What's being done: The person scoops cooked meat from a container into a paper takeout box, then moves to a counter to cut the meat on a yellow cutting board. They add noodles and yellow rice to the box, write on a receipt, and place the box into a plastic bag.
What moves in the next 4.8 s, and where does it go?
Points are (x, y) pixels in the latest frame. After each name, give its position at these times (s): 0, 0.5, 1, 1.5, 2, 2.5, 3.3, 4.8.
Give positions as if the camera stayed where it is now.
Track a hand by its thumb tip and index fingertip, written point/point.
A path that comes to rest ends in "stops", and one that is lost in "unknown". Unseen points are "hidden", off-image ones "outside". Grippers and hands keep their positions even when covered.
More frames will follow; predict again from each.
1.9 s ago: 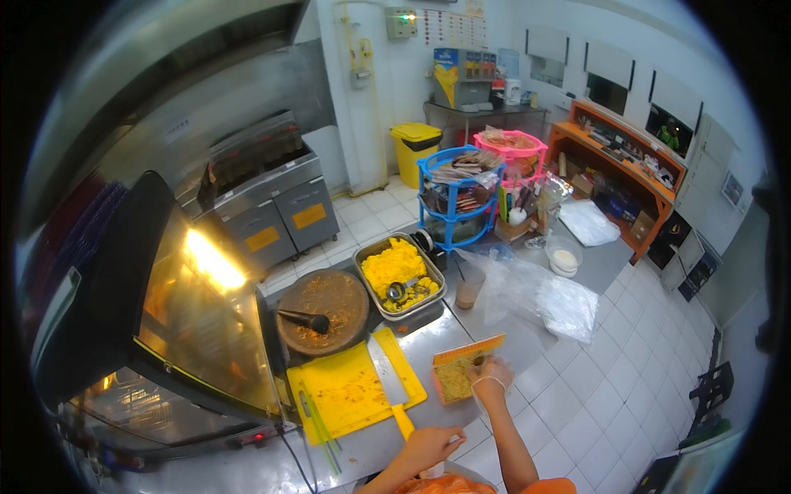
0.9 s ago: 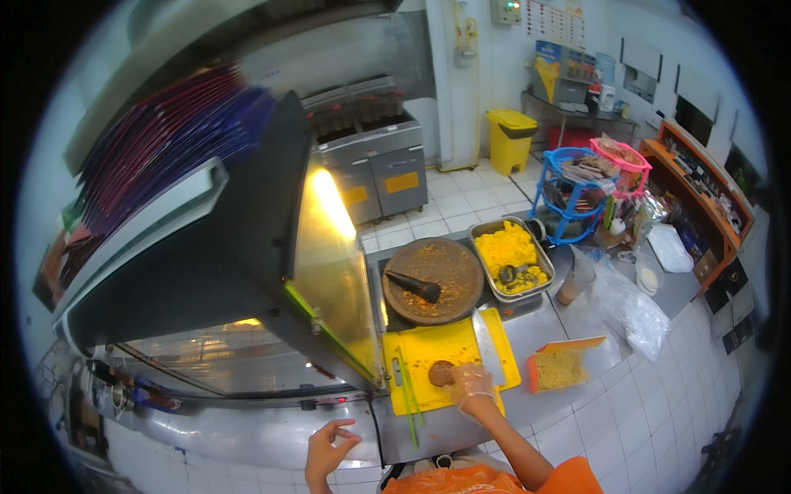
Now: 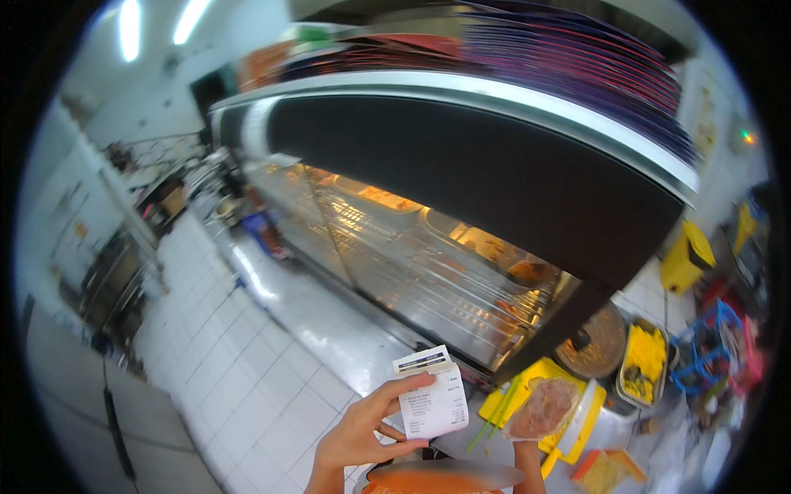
white paper receipt: (431, 395) (289, 340) (210, 301) (213, 287) (301, 308) (285, 223) (411, 359) (429, 391)
fried chicken piece: hidden hidden hidden (341, 172) (311, 180) (427, 422) (548, 392) (540, 399)
left hand: (421, 446)/(422, 374) (296, 382)/(274, 319) (211, 327)/(198, 289) (208, 314)/(203, 278) (316, 278)/(331, 282) (296, 228)/(306, 223) (405, 367)/(408, 347) (449, 404)/(440, 394)
right hand: (529, 382)/(536, 376) (320, 294)/(320, 278) (258, 215)/(262, 212) (299, 163)/(306, 158) (299, 176)/(308, 174) (421, 447)/(438, 427) (543, 417)/(547, 407) (563, 451)/(559, 455)

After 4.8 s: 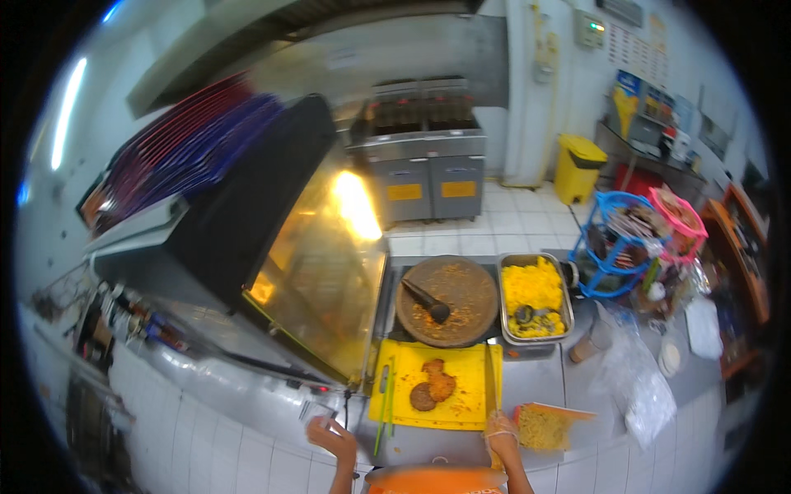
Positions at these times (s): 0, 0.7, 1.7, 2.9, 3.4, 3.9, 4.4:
fried chicken piece: (439, 379) (459, 401) (462, 391) stops
yellow-handled knife: (491, 393) (497, 398) (457, 408) (473, 405) (457, 417) (447, 413) (444, 406)
left hand: (340, 419)/(328, 414) (441, 419)/(477, 379) (427, 391)/(452, 366) (442, 389)/(468, 364) (424, 403)/(450, 381) (414, 396)/(440, 373) (414, 385)/(439, 362)
right hand: (492, 418)/(492, 421) (501, 438)/(501, 441) (463, 438)/(468, 439) (480, 436)/(483, 437) (465, 460)/(462, 449) (455, 442)/(457, 442) (450, 437)/(448, 430)

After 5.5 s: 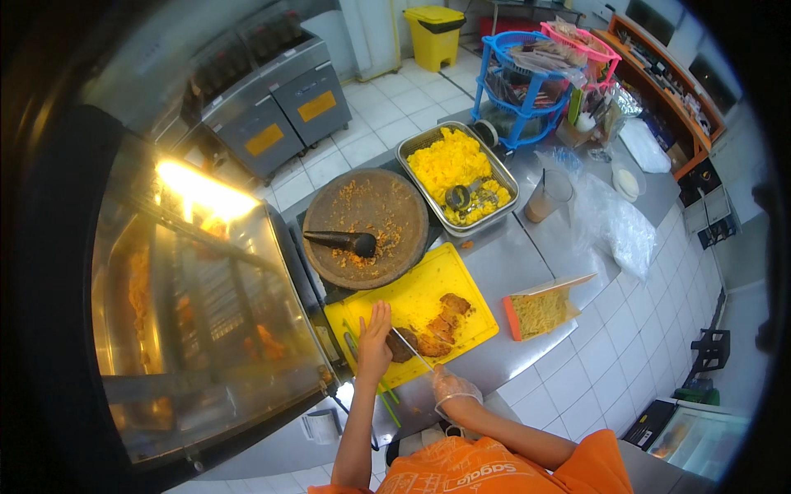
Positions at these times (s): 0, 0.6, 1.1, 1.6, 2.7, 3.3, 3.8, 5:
fried chicken piece: (442, 325) (442, 325) (442, 325) (442, 325) (481, 333) (555, 304) (555, 308) (557, 295)
yellow-handled knife: (415, 352) (405, 362) (384, 282) (407, 254) stops
left hand: (378, 339)/(387, 305) (372, 347)/(373, 313) (356, 369)/(337, 337) (357, 417)/(345, 398) (378, 399)/(372, 382) (498, 331)/(494, 326) (502, 328)/(499, 321) (504, 343)/(499, 331)
right hand: (441, 385)/(441, 376) (424, 403)/(428, 382) (421, 320)/(426, 310) (446, 299)/(458, 274) (468, 351)/(471, 328) (547, 317)/(545, 293) (552, 320)/(545, 300) (500, 318)/(508, 318)

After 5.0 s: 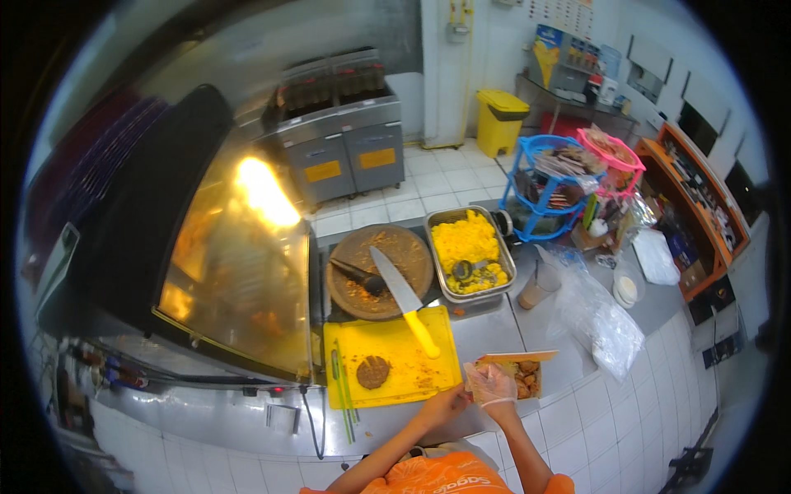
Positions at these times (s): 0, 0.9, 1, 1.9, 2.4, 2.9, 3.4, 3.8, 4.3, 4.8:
orange paper takeout box of noodles: (510, 377) (503, 379) (503, 379) (509, 378) (510, 375) (510, 375) (537, 363) stops
fried chicken piece: (526, 378) (526, 378) (526, 378) (526, 378) (526, 378) (526, 378) (526, 378) (516, 363) (510, 366) (517, 371)
pair of green chopsticks: (345, 391) (348, 349) (348, 344) (541, 384) (527, 381) (522, 393) (473, 401) (483, 389) (489, 389) (489, 388)
left hand: (467, 404)/(466, 394) (319, 450)/(324, 453) (319, 447)/(324, 450) (469, 393)/(465, 381) (467, 401)/(468, 391) (468, 402)/(466, 389) (479, 406)/(473, 381) (493, 389)/(496, 384) (503, 386)/(506, 382) (502, 388)/(507, 382)
right hand: (465, 375)/(473, 378) (350, 356)/(347, 348) (349, 353)/(345, 345) (528, 380)/(533, 379) (518, 382)/(523, 374) (521, 387)/(523, 386) (482, 405)/(481, 389) (517, 372)/(515, 358) (509, 377)/(505, 356) (513, 381)/(516, 372)

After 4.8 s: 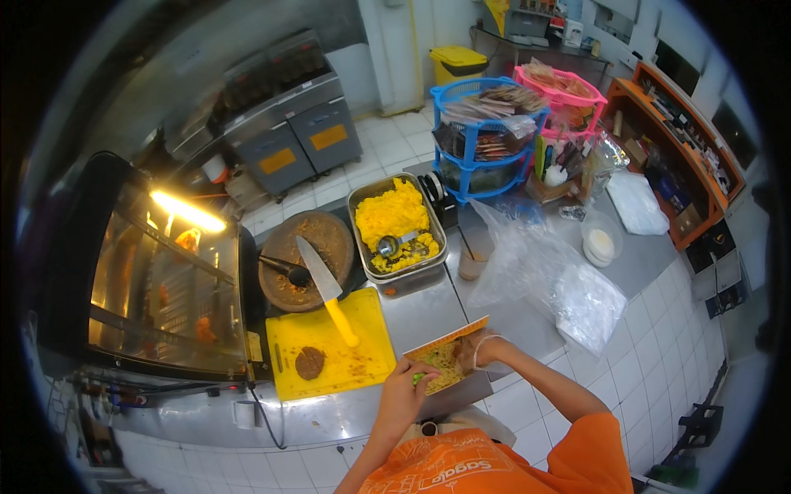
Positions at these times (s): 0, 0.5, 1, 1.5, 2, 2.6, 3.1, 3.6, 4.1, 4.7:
orange paper takeout box of noodles: (445, 359) (445, 356) (442, 354) (443, 353) (440, 355) (425, 363) (424, 364) (446, 360) (456, 351) (448, 359)
fried chicken piece: (463, 352) (493, 350) (490, 355) (484, 355) (497, 352) (440, 311) (360, 316) (348, 322) stops
pair of green chopsticks: (420, 377) (426, 375) (430, 372) (431, 371) (429, 371) (432, 374) (435, 379) (433, 358) (454, 355) (511, 343)
left hand: (431, 377)/(435, 371) (438, 377)/(440, 371) (440, 376)/(443, 370) (439, 375)/(443, 368) (437, 374)/(441, 369) (438, 379)/(441, 374) (441, 385)/(444, 378) (446, 362)/(445, 350) (469, 363)/(465, 343) (419, 378)/(410, 359)
right hand: (461, 363)/(468, 350) (484, 341)/(473, 343) (507, 353)/(481, 341) (483, 354)/(485, 336) (489, 342)/(498, 332) (426, 307)/(425, 290) (351, 297)/(357, 312) (488, 371)/(494, 368) (448, 367)/(443, 349) (500, 344)/(499, 342)

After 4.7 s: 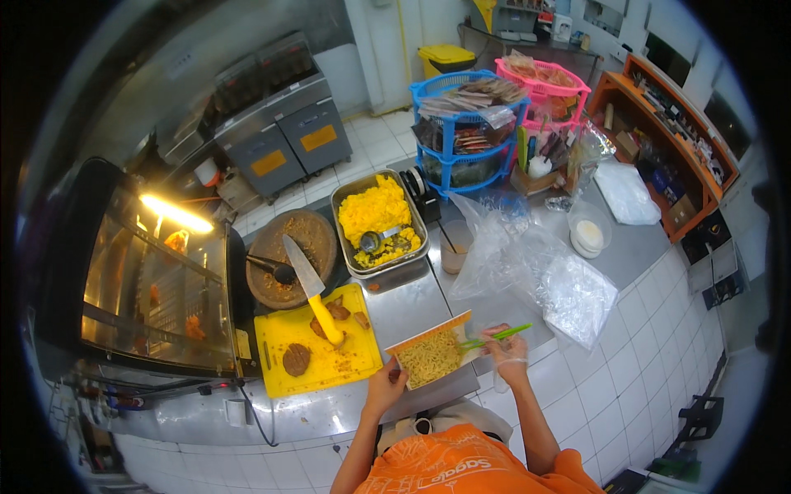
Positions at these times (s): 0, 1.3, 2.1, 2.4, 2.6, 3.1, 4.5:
pair of green chopsticks: (497, 336) (453, 382) (446, 381) (448, 377) (488, 354) (480, 347) (476, 339)
left hand: (405, 373)/(396, 354) (400, 375)/(399, 359) (399, 376)/(399, 361) (397, 376)/(398, 363) (396, 375)/(398, 367) (397, 379)/(395, 358) (388, 338)/(389, 344)
right hand: (485, 338)/(485, 336) (452, 375)/(447, 371) (446, 374)/(440, 373) (444, 373)/(441, 371) (472, 360)/(468, 357) (464, 351)/(468, 348) (480, 347)/(476, 344)

